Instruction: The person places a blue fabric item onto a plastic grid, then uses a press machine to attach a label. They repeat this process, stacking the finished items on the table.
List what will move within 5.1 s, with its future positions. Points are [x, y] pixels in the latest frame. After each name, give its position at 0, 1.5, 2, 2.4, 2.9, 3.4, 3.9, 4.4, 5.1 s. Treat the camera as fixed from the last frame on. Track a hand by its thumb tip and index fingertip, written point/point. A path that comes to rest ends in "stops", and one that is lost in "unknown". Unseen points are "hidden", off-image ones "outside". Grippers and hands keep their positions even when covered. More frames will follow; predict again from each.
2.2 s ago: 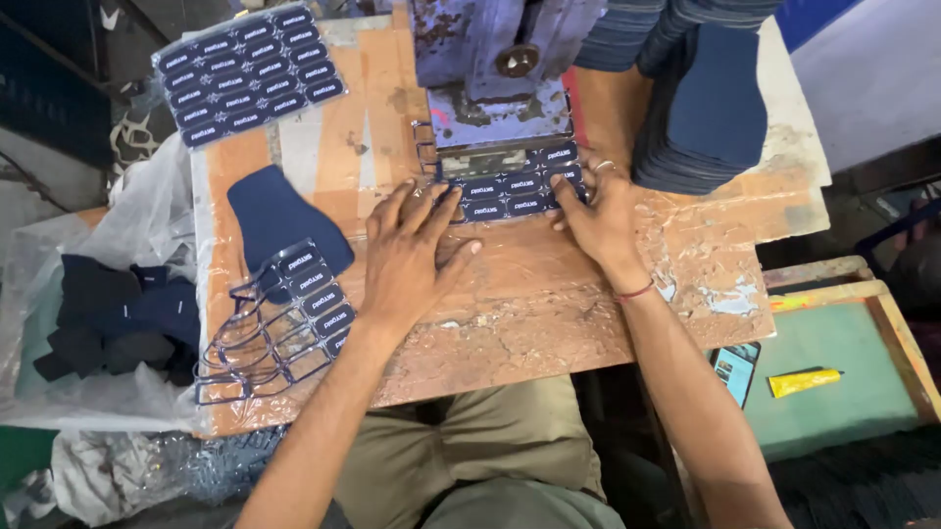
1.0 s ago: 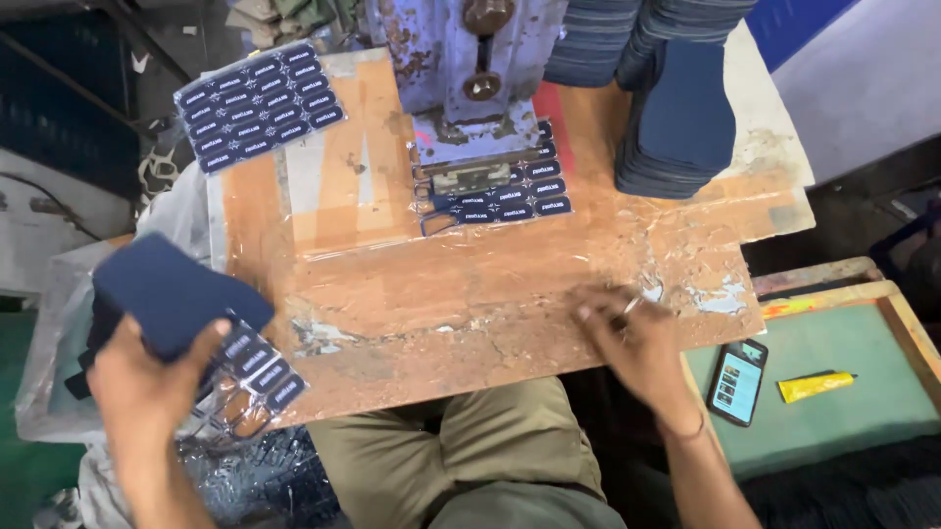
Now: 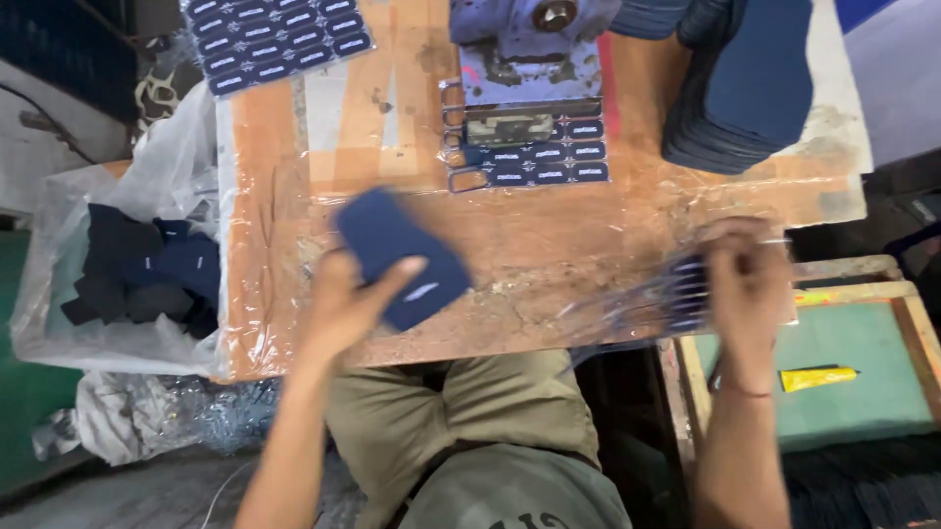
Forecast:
mostly empty label grid sheet: [654, 298] [716, 294] [716, 294] [716, 294] [745, 310] [477, 184] [455, 157] [453, 160] [468, 157]
partly used navy label sheet: [525, 151] [316, 241] [278, 236] stops
navy fabric piece: hidden [279, 201] [238, 192] [238, 192] [238, 192] [238, 192] [238, 192] [238, 192] [336, 240]
navy fabric piece: [762, 71] [799, 51] [522, 151] stops
left hand: [416, 267]/[408, 253] [290, 249]/[223, 196] [484, 223]/[463, 156] [506, 213]/[495, 158] [507, 214]/[491, 158] [515, 231]/[487, 153] [491, 200]/[487, 160] [496, 204]/[486, 159] [351, 219]/[286, 157]
right hand: [723, 241]/[706, 246] [856, 100]/[858, 102] [527, 237]/[546, 169] [519, 216]/[527, 167] [829, 322]/[838, 311] [536, 195]/[533, 165] [532, 181]/[538, 158] [532, 185]/[537, 157] [597, 260]/[593, 239]

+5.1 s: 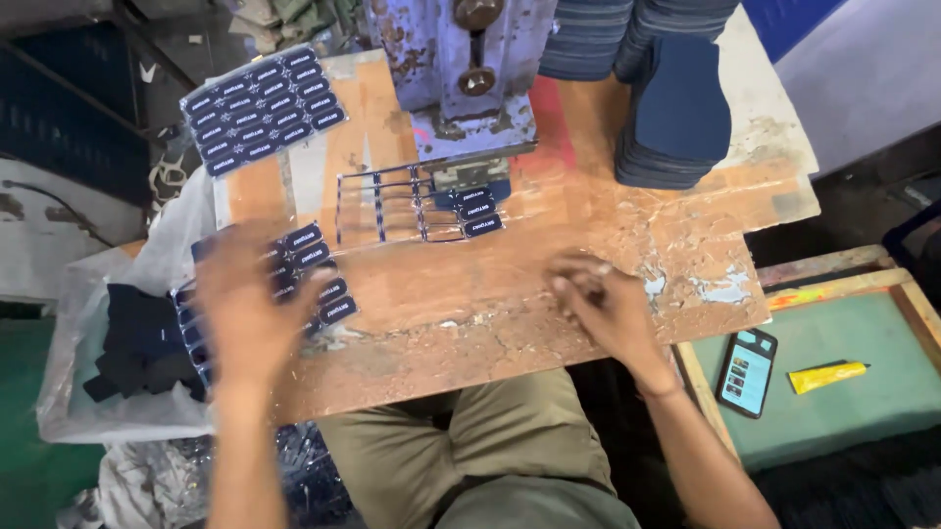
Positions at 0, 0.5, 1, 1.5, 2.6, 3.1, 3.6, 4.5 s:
mostly empty label grid sheet: [419, 204] [419, 204] [419, 204] [419, 204] [314, 321] [277, 329] stops
partly used navy label sheet: [272, 298] [420, 348] [467, 405] [608, 261] [657, 273] [657, 273] [657, 273] [491, 169]
navy fabric piece: [312, 294] [376, 317] [437, 290] [249, 284] hidden hidden hidden hidden
navy fabric piece: [470, 191] [470, 191] [470, 191] [470, 191] [319, 228] [266, 249] stops
navy fabric piece: [685, 100] [685, 100] [685, 100] [685, 100] [685, 100] [474, 187] stops
left hand: [328, 274]/[263, 227] [408, 363]/[363, 322] [446, 255]/[444, 276] [327, 305]/[328, 278] [321, 285]/[295, 296] [466, 253]/[443, 198] [469, 249]/[453, 201] [479, 262]/[452, 206]
right hand: [557, 282]/[551, 263] [477, 355]/[477, 280] [503, 431]/[483, 423] [663, 254]/[682, 224] [753, 169]/[750, 153] [497, 250]/[503, 192] [571, 274]/[598, 221] [551, 165]/[553, 143]

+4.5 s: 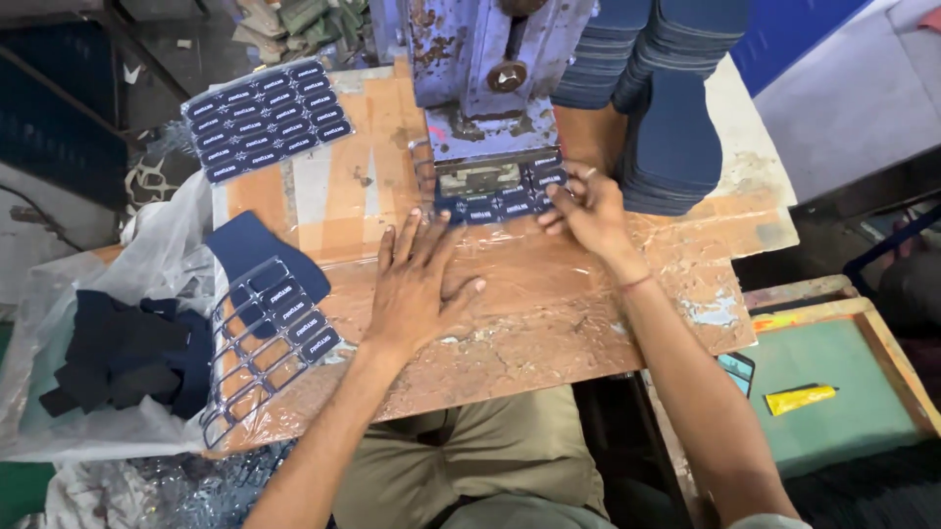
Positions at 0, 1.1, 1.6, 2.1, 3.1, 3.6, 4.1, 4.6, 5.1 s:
mostly empty label grid sheet: [268, 350] [268, 350] [268, 350] [393, 382] [608, 370] [650, 306] [658, 311] stops
partly used navy label sheet: [493, 191] [497, 195] [505, 195] [505, 195] [505, 195] [505, 195] [469, 205] [282, 305] [270, 309]
navy fabric piece: [265, 264] [265, 264] [285, 262] [466, 321] [446, 317] hidden hidden hidden hidden
navy fabric piece: [479, 210] hidden hidden hidden hidden hidden [446, 202] [250, 294] [235, 286]
navy fabric piece: [681, 129] [681, 129] [681, 129] [681, 129] [681, 129] [681, 129] [681, 129] [705, 112] [490, 210]
left hand: [482, 283]/[456, 226] [473, 274]/[452, 222] [299, 253]/[264, 209] [458, 332]/[440, 319] [501, 385]/[503, 360] [387, 249]/[341, 193] [435, 222]/[407, 155] [251, 356]/[189, 294] [468, 280]/[448, 221]
right hand: [551, 190]/[553, 169] [550, 189]/[553, 171] [600, 277]/[600, 271] [488, 340]/[485, 302] [649, 341]/[640, 338] [707, 270]/[726, 251] [679, 200]/[717, 143] [746, 160]/[749, 154] [499, 286]/[505, 223]

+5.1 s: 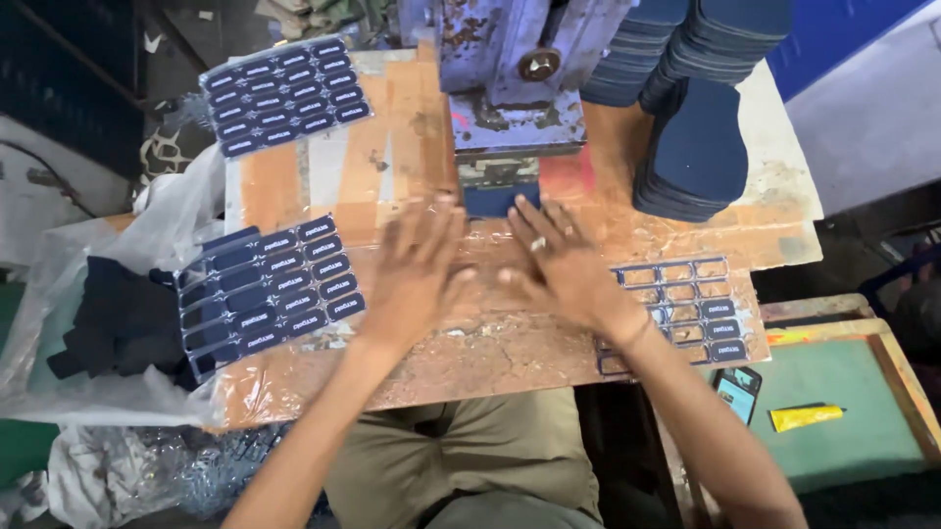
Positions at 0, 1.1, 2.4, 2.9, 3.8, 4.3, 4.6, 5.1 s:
mostly empty label grid sheet: [672, 314] [494, 260] [432, 199] [436, 199] [441, 193] stops
partly used navy label sheet: [268, 294] [268, 294] [268, 294] [268, 294] [234, 323] [477, 304] [467, 291] [591, 389]
navy fabric piece: [232, 272] [232, 272] [232, 272] [232, 272] [194, 306] [458, 257] [442, 239] [450, 250]
left hand: [474, 272]/[456, 211] [491, 283]/[481, 220] [472, 238]/[465, 216] [476, 239]/[469, 214] [235, 354]/[186, 339] [416, 294]/[337, 227] [464, 297]/[449, 260] [502, 312]/[495, 273]
right hand: [505, 280]/[514, 216] [567, 264]/[554, 233] [514, 222]/[515, 204] [515, 225]/[516, 207] [585, 328]/[583, 311] [531, 299]/[536, 279] [523, 274]/[504, 252] [615, 370]/[615, 358]

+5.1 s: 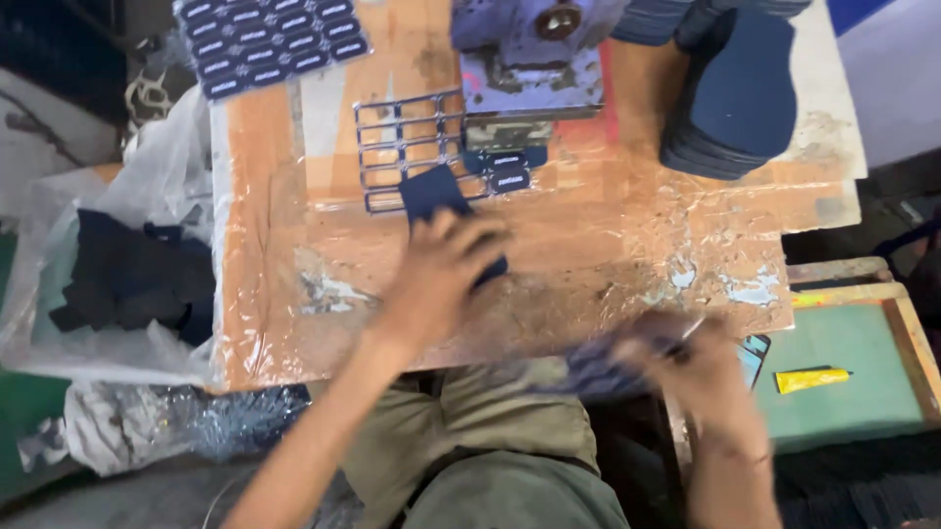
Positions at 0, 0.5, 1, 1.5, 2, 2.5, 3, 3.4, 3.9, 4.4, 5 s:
mostly empty label grid sheet: [438, 150] [438, 150] [460, 234] [288, 256] [273, 260] stops
partly used navy label sheet: [595, 367] [634, 247] [694, 272] [694, 272] [694, 272] [700, 275] [506, 209] [512, 113] [520, 121] [523, 124] [520, 117]
navy fabric piece: [448, 220] [112, 244] hidden hidden hidden hidden hidden hidden hidden hidden hidden
navy fabric piece: [506, 157] [506, 157] [534, 216] [314, 203] [301, 199] stops
navy fabric piece: [744, 88] [744, 88] [747, 91] [531, 247] [503, 153] stops
left hand: [505, 287]/[498, 243] [379, 229]/[330, 163] [456, 272]/[502, 228] [315, 311]/[275, 235] [493, 228]/[478, 168] [493, 229]/[477, 170] [500, 258]/[480, 174] [493, 230]/[474, 169] [493, 229]/[470, 172] [495, 232]/[472, 174] [445, 219]/[433, 171]
right hand: [622, 348]/[624, 336] [688, 249]/[702, 232] [728, 184]/[756, 135] [548, 357]/[548, 309] [522, 226]/[527, 172] [741, 297]/[779, 274] [585, 249]/[579, 241] [564, 127]/[567, 119] [575, 121]/[573, 110] [575, 122]/[574, 107] [596, 163]/[601, 132]

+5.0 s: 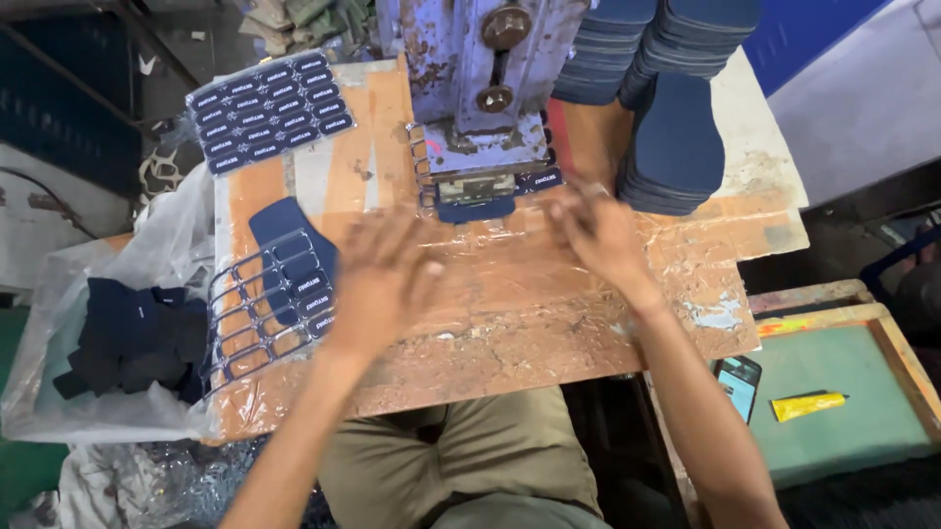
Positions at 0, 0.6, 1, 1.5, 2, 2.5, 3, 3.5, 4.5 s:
mostly empty label grid sheet: [272, 309] [415, 364] [417, 403] [629, 324] [646, 279] [637, 297] stops
partly used navy label sheet: [488, 172] [488, 172] [488, 172] [488, 172] [488, 172] [401, 216] [243, 320] [256, 317] [256, 317]
navy fabric piece: [294, 254] [432, 295] [439, 308] [341, 290] hidden hidden hidden hidden hidden
navy fabric piece: [476, 207] [476, 207] [476, 207] [476, 207] [476, 207] [394, 234] [222, 354] [233, 346] [233, 346]
navy fabric piece: [679, 135] [679, 135] [679, 135] [679, 135] [679, 135] [679, 135] [683, 134] [495, 216] [480, 208]
left hand: [430, 267]/[416, 226] [441, 306]/[424, 295] [435, 278]/[411, 301] [409, 338]/[407, 314] [473, 213]/[415, 161] [395, 271]/[342, 191] [239, 397]/[123, 319] [462, 285]/[436, 227] [481, 272]/[460, 224]
right hand: [562, 209]/[564, 182] [466, 330]/[465, 298] [490, 440]/[489, 432] [687, 271]/[683, 275] [726, 258]/[730, 257] [725, 269]/[743, 251] [717, 179]/[719, 178] [506, 303]/[511, 245] [532, 307]/[530, 268]

